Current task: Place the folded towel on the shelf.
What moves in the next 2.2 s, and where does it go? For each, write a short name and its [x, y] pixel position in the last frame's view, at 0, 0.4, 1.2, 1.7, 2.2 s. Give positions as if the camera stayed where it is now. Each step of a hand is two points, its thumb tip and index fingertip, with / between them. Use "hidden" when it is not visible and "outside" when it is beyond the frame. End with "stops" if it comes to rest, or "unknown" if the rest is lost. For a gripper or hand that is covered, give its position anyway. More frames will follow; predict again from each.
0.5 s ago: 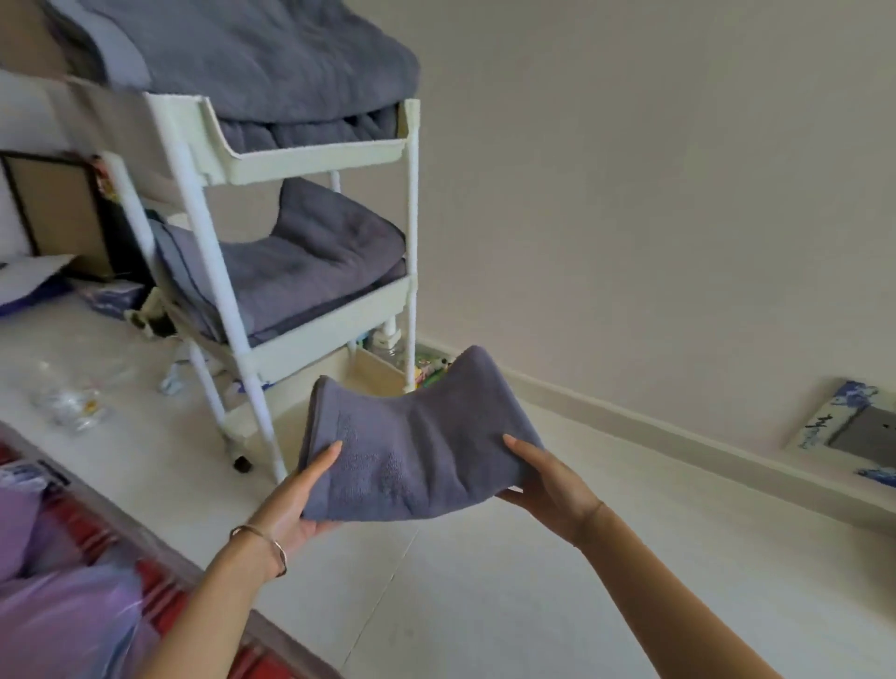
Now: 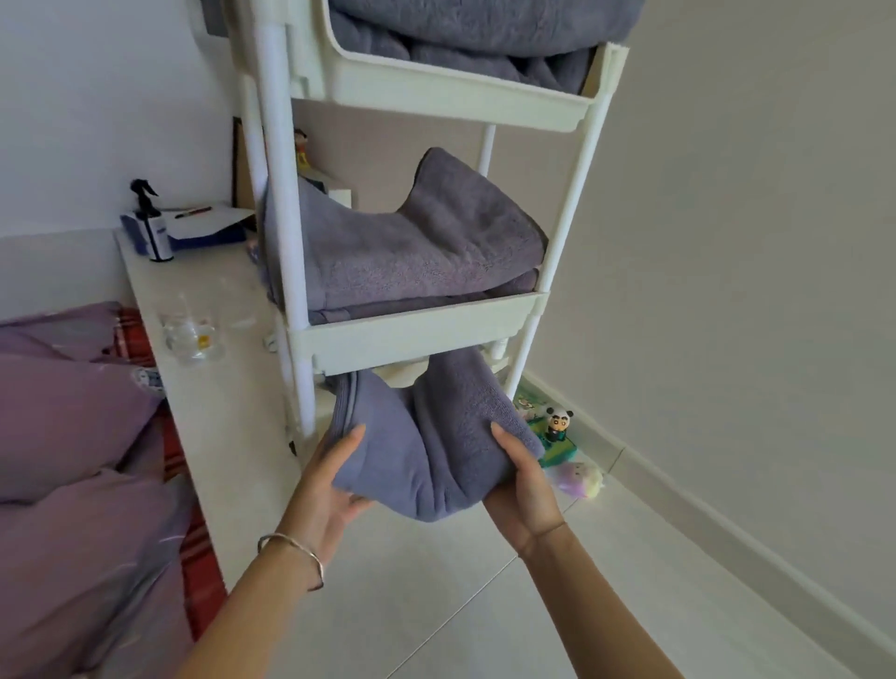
folded gray-purple towel: [430, 441] [418, 402] [407, 411] [400, 409] [391, 415]
left hand: [369, 433]/[382, 409] [366, 393]/[357, 374] [380, 429]/[342, 389] [419, 481]/[380, 409] [406, 499]/[364, 421]
right hand: [487, 425]/[470, 413] [460, 378]/[446, 368] [460, 400]/[459, 395] [436, 455]/[447, 403] [429, 487]/[419, 417]

